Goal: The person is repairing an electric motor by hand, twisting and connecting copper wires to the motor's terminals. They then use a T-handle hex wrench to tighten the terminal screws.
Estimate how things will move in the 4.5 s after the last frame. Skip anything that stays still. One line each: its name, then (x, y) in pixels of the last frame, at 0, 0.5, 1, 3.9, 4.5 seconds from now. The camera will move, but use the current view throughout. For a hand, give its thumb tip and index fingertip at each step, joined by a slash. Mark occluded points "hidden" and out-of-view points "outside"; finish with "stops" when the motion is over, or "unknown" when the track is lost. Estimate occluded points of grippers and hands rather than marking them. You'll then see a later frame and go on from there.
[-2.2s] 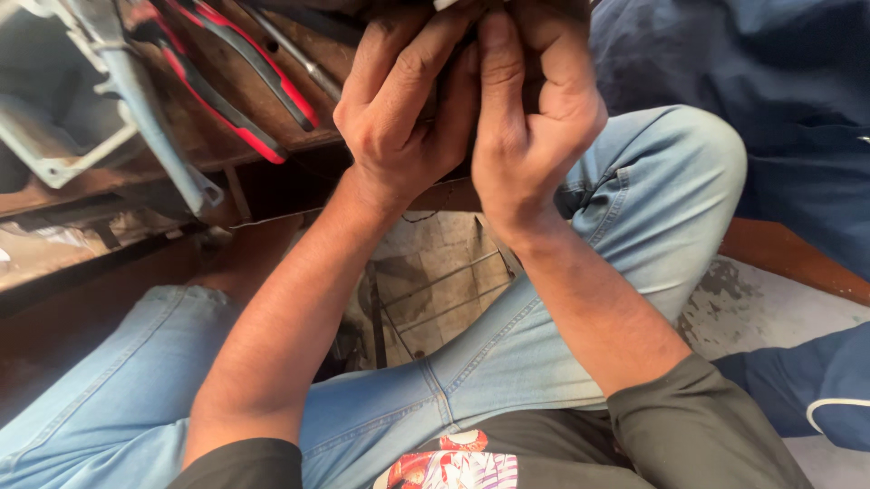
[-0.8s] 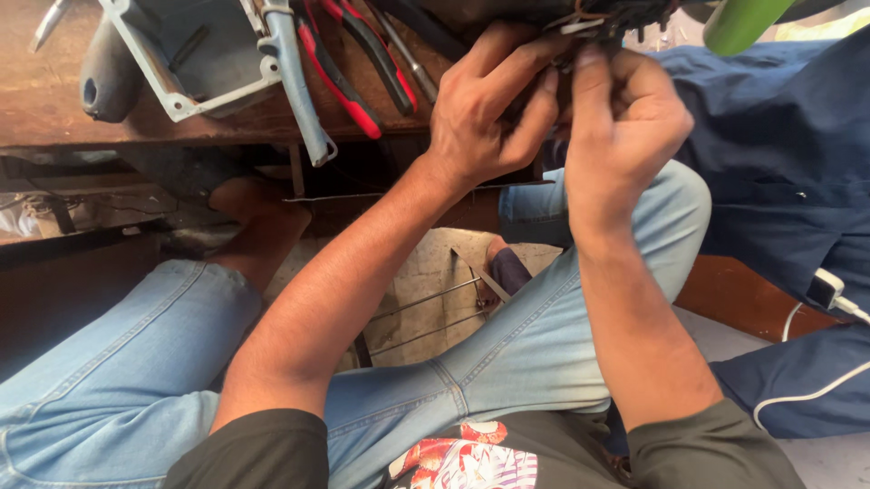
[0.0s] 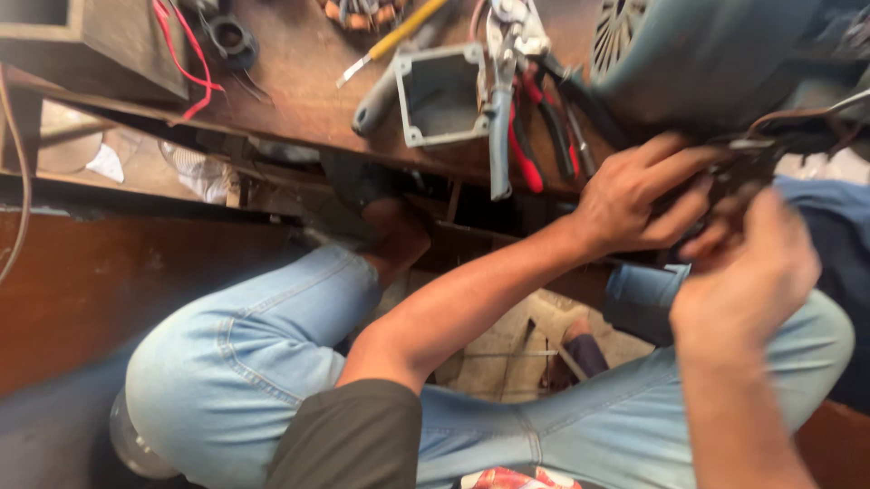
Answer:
metal T-handle socket wrench: (572, 125) (572, 121) (561, 77) (695, 171) (752, 364)
grey-handled tin snips: (510, 68) (522, 58) outside (538, 94) (538, 94)
red and black pliers: (537, 129) (537, 129) (525, 43) (522, 109) (522, 109)
left hand: (710, 189)/(732, 147) (556, 183)/(564, 150) (524, 102)/(537, 74) (666, 227)/(668, 258) (761, 269)/(781, 266)
right hand: (754, 203)/(741, 201) (590, 169)/(596, 155) (568, 119)/(549, 140) (805, 192)/(814, 166) (722, 435)/(764, 410)

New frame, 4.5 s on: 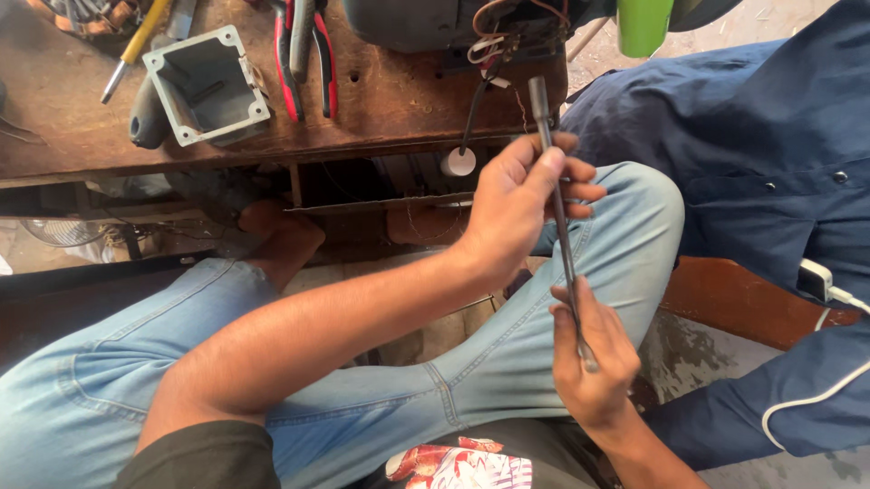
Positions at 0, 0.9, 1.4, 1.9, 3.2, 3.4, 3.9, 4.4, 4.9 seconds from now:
metal T-handle socket wrench: (563, 238) (537, 200) (539, 196) (554, 195) (539, 195) (537, 189) (554, 215) (535, 194) (540, 194)
left hand: (552, 151)/(573, 144) (529, 124)/(549, 124) (534, 118)/(549, 120) (544, 105)/(556, 110) (539, 97)/(549, 106) (540, 96)/(551, 106) (544, 111)/(565, 122) (524, 97)/(555, 105) (526, 93)/(555, 96)
right hand: (568, 308)/(585, 273) (544, 291)/(556, 253) (554, 316)/(609, 285) (584, 298)/(559, 263) (528, 272)/(558, 237) (539, 256)/(555, 222) (560, 277)/(562, 242) (539, 265)/(552, 228) (543, 261)/(555, 226)

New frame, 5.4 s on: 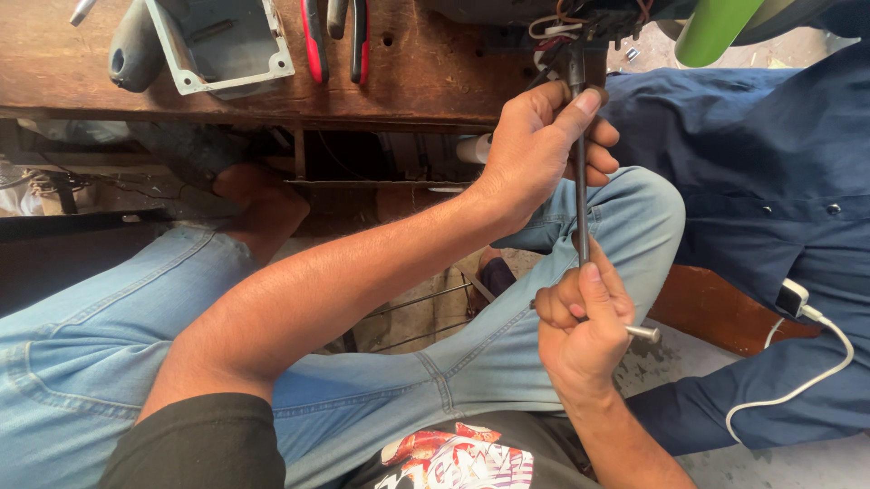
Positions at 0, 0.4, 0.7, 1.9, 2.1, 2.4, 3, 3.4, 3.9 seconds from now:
metal T-handle socket wrench: (580, 190) (583, 194) (574, 191) (558, 216) (556, 213) (563, 212) (559, 217) (564, 218) (567, 216)
bunch of motor lead wires: (556, 27) (556, 27) (556, 27) (548, 43) (547, 40) (549, 37) (554, 42) (563, 38) (565, 54)
left hand: (590, 94)/(603, 111) (588, 93)/(600, 111) (577, 101)/(597, 113) (563, 73)/(568, 42) (566, 64)/(568, 35) (568, 63)/(563, 37) (573, 60)/(577, 34) (581, 66)/(581, 31) (583, 106)/(573, 94)
right hand: (592, 268)/(573, 228) (607, 265)/(581, 233) (593, 272)/(563, 245) (571, 290)/(553, 262) (570, 292)/(554, 266) (575, 292)/(559, 265) (571, 288)/(555, 263) (570, 284)/(554, 260) (569, 270)/(551, 257)

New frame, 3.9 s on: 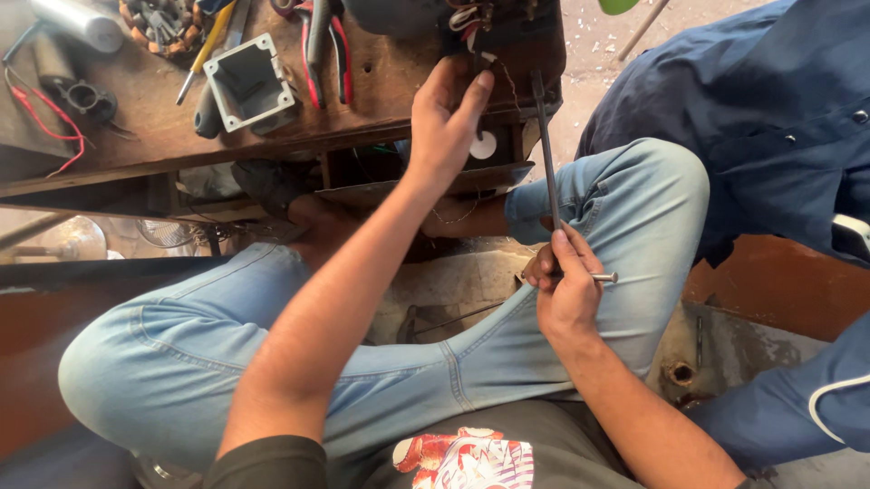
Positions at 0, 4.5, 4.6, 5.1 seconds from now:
metal T-handle socket wrench: (551, 179) (534, 145) (531, 146) (548, 164)
bunch of motor lead wires: (466, 23) hidden hidden outside
left hand: (494, 61)/(491, 55) (442, 24)/outside (454, 48)/(443, 27) (472, 47)/(453, 5)
right hand: (562, 233)/(545, 224) (552, 227)/(537, 205) (544, 227)/(535, 204) (543, 232)/(547, 211)

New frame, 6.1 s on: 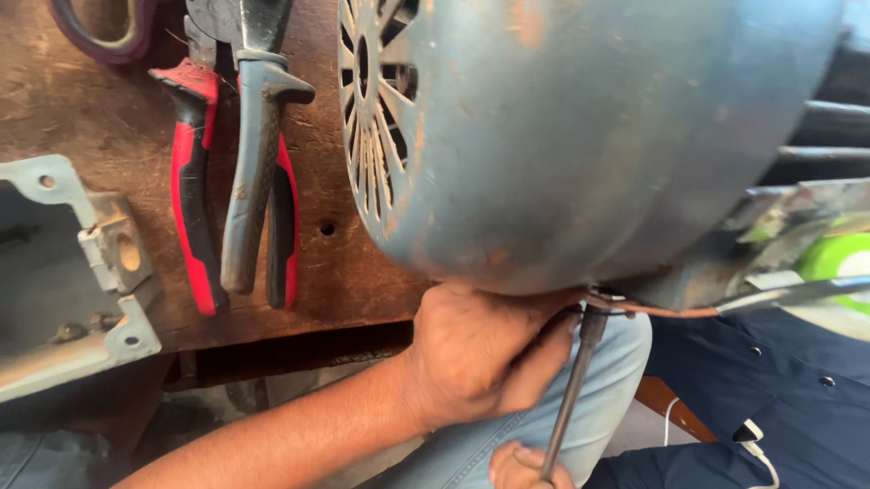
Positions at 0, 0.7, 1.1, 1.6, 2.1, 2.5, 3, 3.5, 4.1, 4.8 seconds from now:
metal T-handle socket wrench: (561, 428) (584, 391) (580, 393) (573, 396) (574, 419) (580, 416) (590, 417) (596, 407) (591, 399) (556, 430)
bunch of motor lead wires: (608, 303) (613, 299) (612, 298) (620, 306) (620, 312) (619, 304) (625, 313) (627, 320) (625, 314) (603, 309)
left hand: (554, 323)/(563, 294) (564, 318)/(581, 294) (562, 316)/(581, 288) (586, 336)/(599, 316) (583, 345)/(600, 317) (574, 338)/(594, 308) (586, 349)/(599, 318) (586, 346)/(605, 328) (583, 343)/(604, 321) (578, 342)/(580, 323)
right hand: (530, 469)/(528, 468) (541, 439)/(558, 462) unknown

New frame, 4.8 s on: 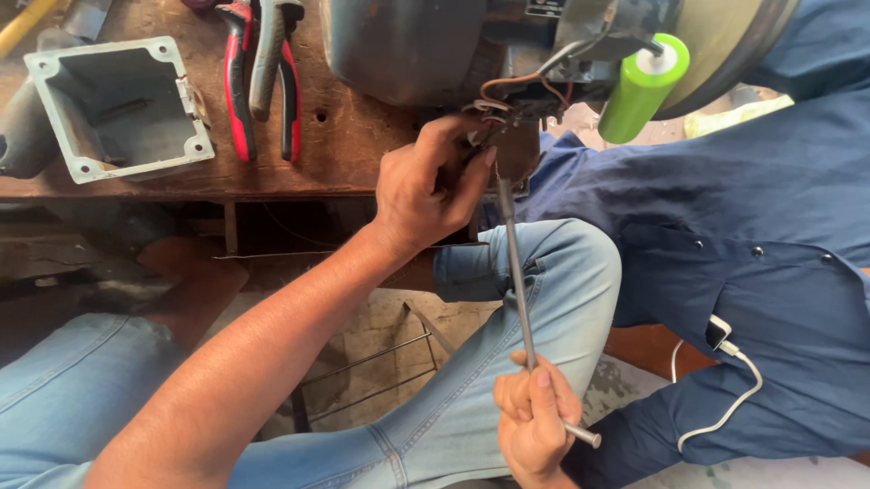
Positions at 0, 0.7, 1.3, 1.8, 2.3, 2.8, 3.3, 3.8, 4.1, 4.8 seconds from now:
metal T-handle socket wrench: (521, 296) (520, 262) (523, 257) (523, 256) (506, 260) (494, 263) (497, 262) (497, 264) (498, 263) (480, 298)
left hand: (488, 152)/(473, 115) (488, 154)/(480, 114) (487, 155)/(481, 111) (487, 154)/(481, 116) (497, 179)/(481, 164) (501, 204)/(515, 213) (506, 189)/(528, 179) (505, 174)/(525, 160) (504, 173)/(525, 157) (498, 199)/(522, 219)
right hand: (547, 372)/(514, 355) (547, 339)/(513, 327) (553, 331)/(525, 330) (547, 345)/(512, 336) (463, 348)/(508, 301) (498, 332)/(474, 324) (495, 338)/(480, 333) (490, 346)/(479, 331) (490, 349)/(477, 332) (499, 308)/(489, 303)

